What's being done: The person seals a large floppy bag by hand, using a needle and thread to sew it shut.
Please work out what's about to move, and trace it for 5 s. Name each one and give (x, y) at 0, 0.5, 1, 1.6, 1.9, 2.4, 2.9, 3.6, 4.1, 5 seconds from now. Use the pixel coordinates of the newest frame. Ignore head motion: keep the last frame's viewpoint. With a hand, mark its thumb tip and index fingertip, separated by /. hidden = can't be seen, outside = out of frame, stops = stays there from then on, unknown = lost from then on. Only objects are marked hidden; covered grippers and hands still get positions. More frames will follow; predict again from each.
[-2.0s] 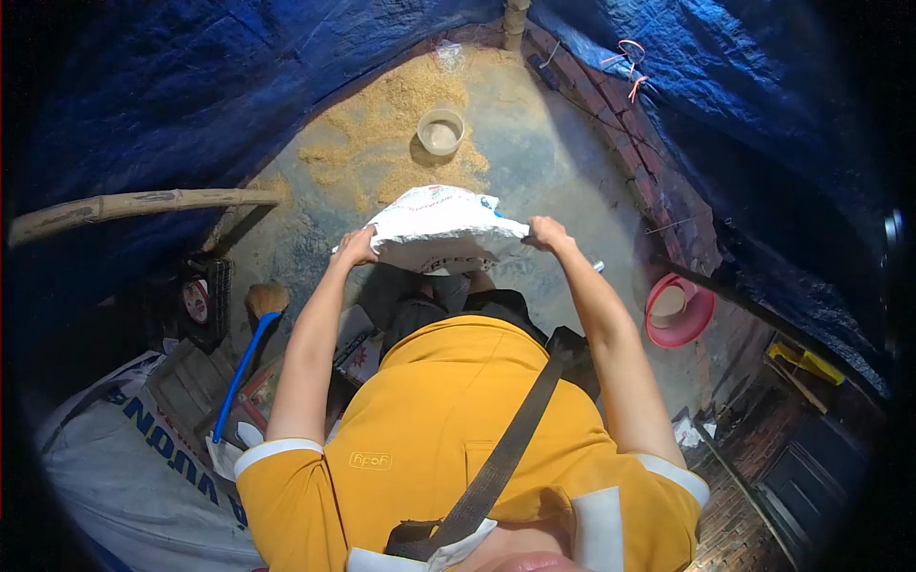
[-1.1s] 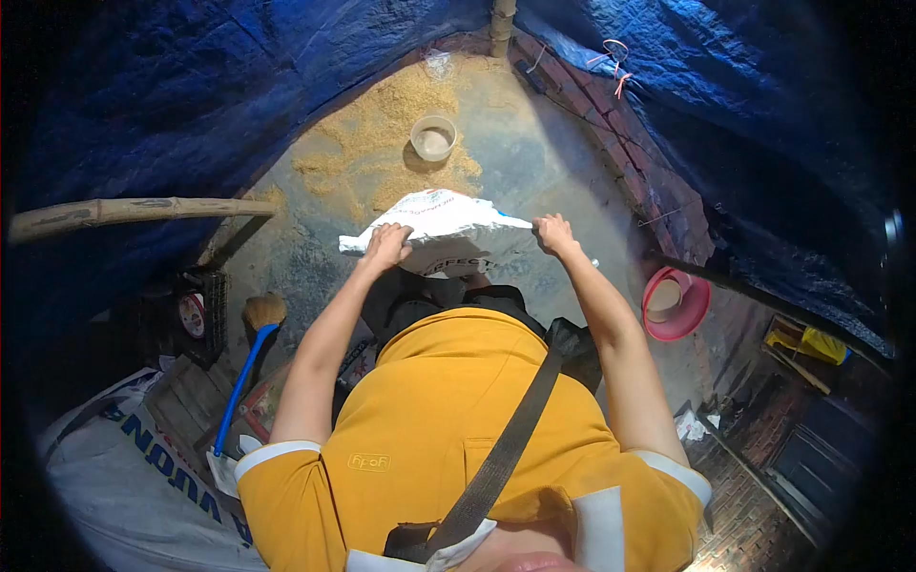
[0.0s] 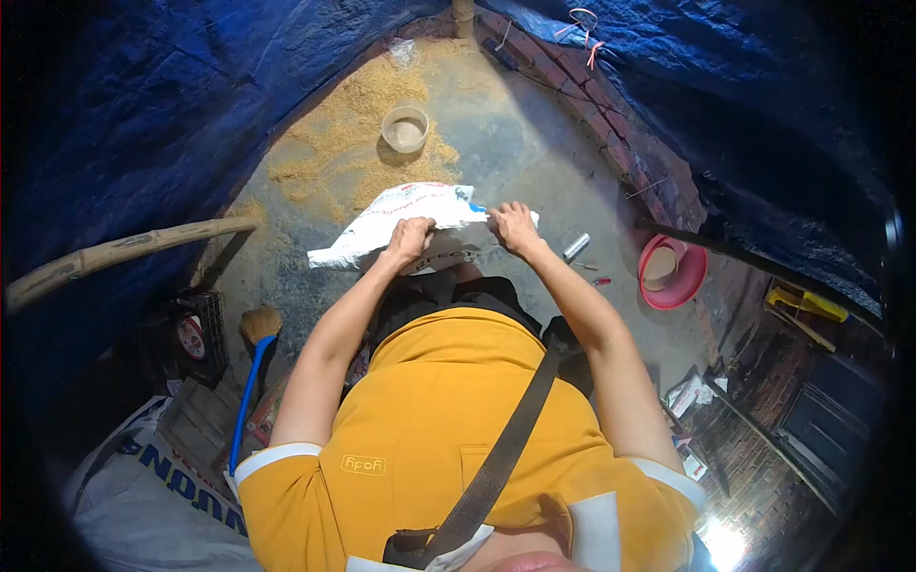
left hand: (429, 235)/(431, 226) (430, 232)/(429, 226) (404, 248)/(405, 233) (401, 250)/(403, 239) (400, 250)/(402, 240) (402, 246)/(402, 237) (380, 254)/(377, 235) (356, 251)/(351, 244) (358, 256)/(352, 241) (321, 256)/(311, 243)
right hand: (498, 226)/(493, 223) (512, 222)/(511, 220) (512, 218)/(510, 222) (479, 234)/(466, 223) (481, 231)/(473, 228) (478, 227)/(478, 223) (489, 225)/(492, 219) (501, 230)/(506, 222) (525, 219)/(522, 217) (519, 223)/(522, 203)

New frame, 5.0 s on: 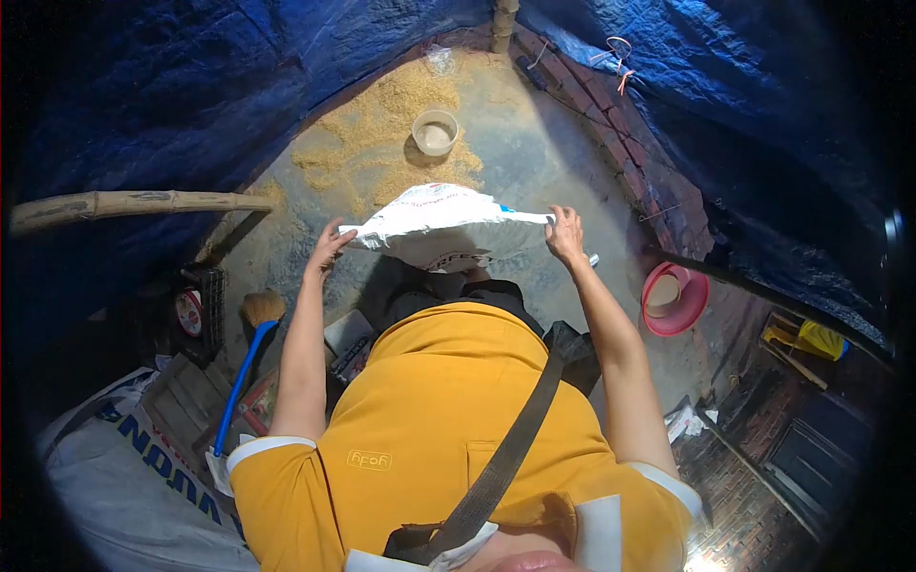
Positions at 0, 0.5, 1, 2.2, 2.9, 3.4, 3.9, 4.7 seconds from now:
left hand: (354, 232)/(343, 220) (356, 225)/(358, 224) (352, 223)/(357, 227) (476, 290)/(474, 286) (452, 356)/(441, 334) (438, 366)/(431, 346) (421, 368)/(419, 351) (515, 387)/(514, 371)
right hand: (549, 225)/(553, 207) (540, 237)/(547, 216) (487, 246)/(492, 227) (547, 282)/(534, 283) (525, 336)/(518, 341) (502, 351)/(495, 341) (477, 374)/(473, 364) (567, 399)/(560, 393)

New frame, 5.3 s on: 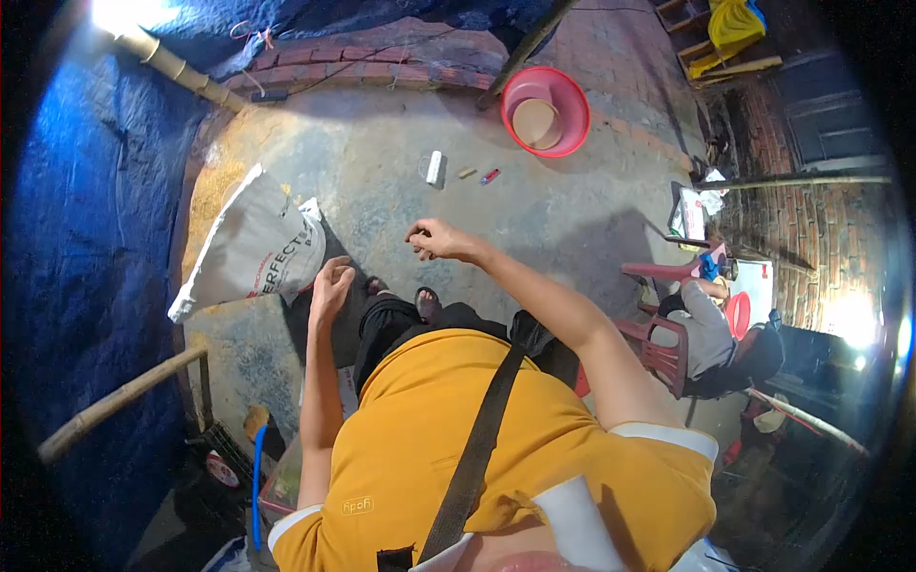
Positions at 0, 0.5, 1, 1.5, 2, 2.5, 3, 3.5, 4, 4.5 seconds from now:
left hand: (350, 271)/(347, 260) (357, 195)/(357, 188) (359, 158)/(359, 153) (416, 129)/(413, 124) (464, 123)/(462, 118) (461, 130)/(457, 121) (425, 127)/(424, 117) (443, 134)/(442, 125) (481, 134)/(483, 127) (472, 139)/(474, 134)
right hand: (411, 238)/(409, 240) (419, 177)/(416, 181) (423, 135)/(421, 140) (473, 107)/(469, 114) (508, 102)/(502, 111) (489, 108)/(483, 114) (456, 108)/(451, 111) (471, 119)/(465, 123) (493, 144)/(488, 145) (478, 147)/(477, 150)

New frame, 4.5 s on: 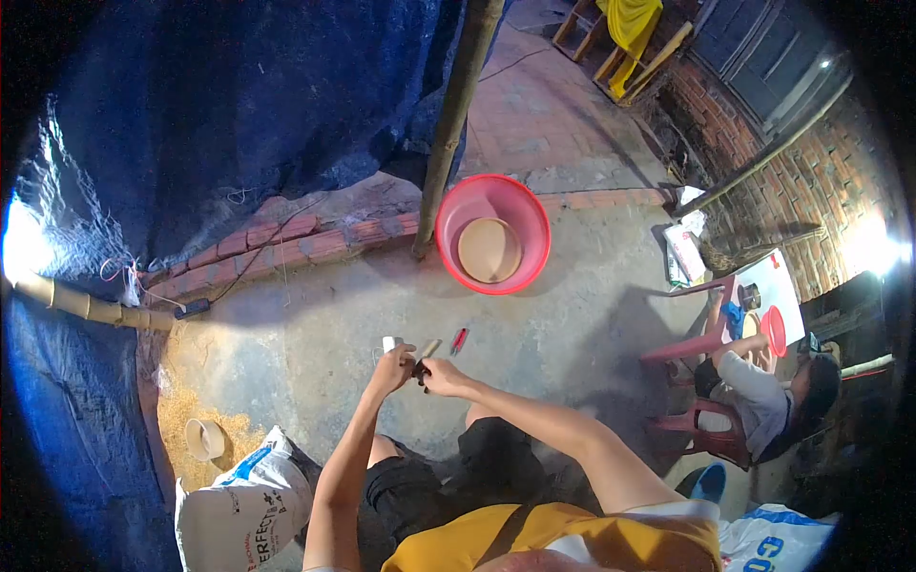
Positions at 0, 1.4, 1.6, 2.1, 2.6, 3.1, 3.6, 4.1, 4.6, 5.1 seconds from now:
spool of white thread: (389, 345) (389, 345) (390, 358) (391, 354) (389, 342) (395, 304) (365, 309) (362, 314) (381, 332) (333, 317)
wooden-handled sewing needle: (429, 349) (429, 349) (424, 355) (427, 353) (423, 305) (412, 299) (406, 298) (418, 287) (435, 277) (441, 271)
left hand: (411, 361)/(411, 350) (389, 357)/(390, 348) (393, 366)/(403, 352) (396, 377)/(401, 362) (393, 345)/(395, 335) (387, 318)/(389, 291) (347, 313)/(377, 298) (339, 317)/(374, 303) (381, 343)/(388, 324) (323, 317)/(346, 303)
right hand: (423, 373)/(424, 374) (414, 325)/(411, 322) (431, 354)/(428, 351) (440, 364)/(428, 354) (418, 309)/(421, 307) (407, 287)/(398, 288) (400, 303)/(402, 306) (412, 278)/(411, 280) (427, 268)/(429, 272) (434, 263)/(438, 269)

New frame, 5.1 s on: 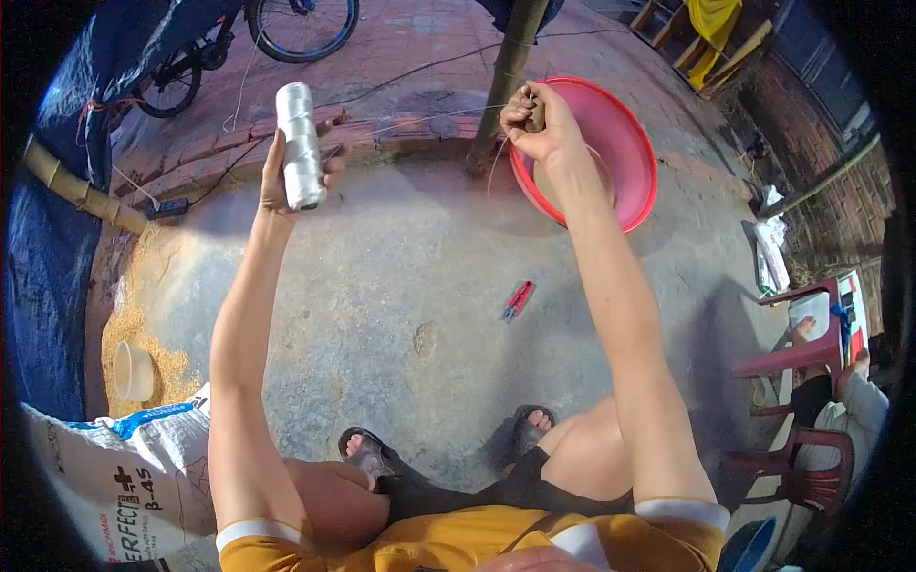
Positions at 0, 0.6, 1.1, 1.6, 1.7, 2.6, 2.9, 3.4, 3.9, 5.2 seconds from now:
spool of white thread: (299, 146) (271, 155) (251, 171) (355, 105) (347, 107) (338, 157) (335, 165) (337, 178) (333, 266) (364, 321)
wooden-handled sewing needle: (534, 110) (574, 110) (585, 122) (433, 132) (438, 134) (491, 108) (506, 107) (527, 104) (566, 93) (497, 76)
left hand: (276, 129)/(332, 123) (258, 140)/(267, 138) (245, 148)/(251, 152) (385, 90)/(383, 96) (371, 85)/(379, 90) (338, 125)/(359, 133) (334, 123)/(359, 134) (334, 133)/(352, 142) (356, 266)/(359, 248) (413, 97)/(430, 95)
right hand: (525, 82)/(531, 93) (573, 84)/(578, 95) (589, 96)/(587, 104) (421, 120)/(405, 135) (424, 123)/(416, 140) (470, 102)/(476, 114) (485, 98)/(488, 110) (508, 89)/(509, 102) (562, 61)/(571, 72) (472, 70)/(452, 73)

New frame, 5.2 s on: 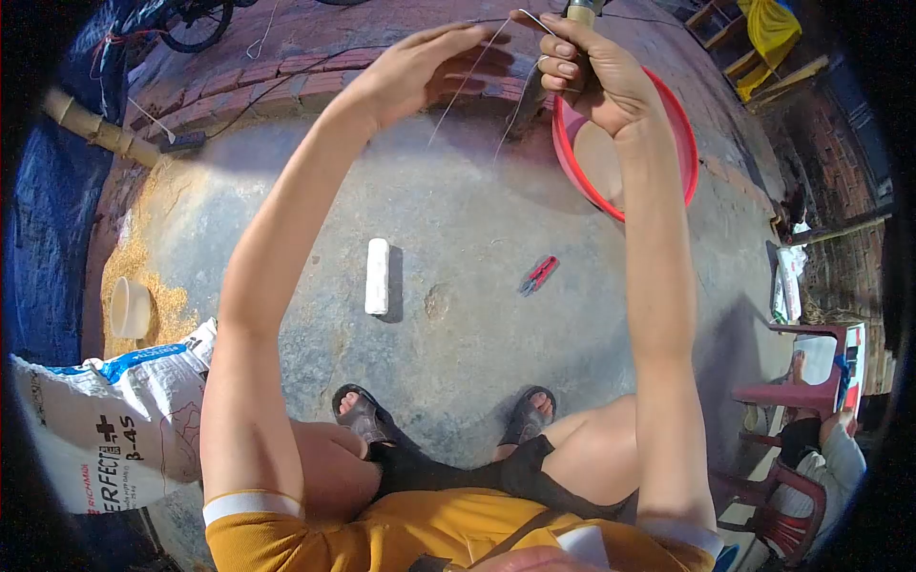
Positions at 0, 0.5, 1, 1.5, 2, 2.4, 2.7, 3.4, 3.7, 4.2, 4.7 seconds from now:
spool of white thread: (378, 276) (378, 276) (378, 276) (389, 274) (429, 112) (463, 46) (387, 19) (737, 192) (452, 42) (378, 42) (356, 50)
wooden-handled sewing needle: (578, 31) (569, 55) (570, 65) (591, 54) (593, 81) (546, 74) (562, 66) (550, 71) (560, 66) (578, 55) (566, 68)
left hand: (477, 36)/(493, 38) (482, 43)/(490, 38) (386, 226)/(370, 231) (393, 277)/(377, 276) (405, 110)/(395, 103) (455, 11)/outside (349, 1)/(422, 14) (417, 183)/(448, 133) (397, 89)/(431, 27) (397, 57)/(381, 29) (426, 70)/(436, 38)
right hand: (551, 19)/(524, 19) (542, 31)/(528, 37) (545, 60)/(542, 65) (564, 48)/(559, 50) (573, 83)/(576, 83) (536, 43)/(502, 60) (526, 66)/(530, 72) (515, 83)/(523, 96) (525, 68)/(533, 83) (539, 54)/(541, 73) (563, 84)/(535, 47)

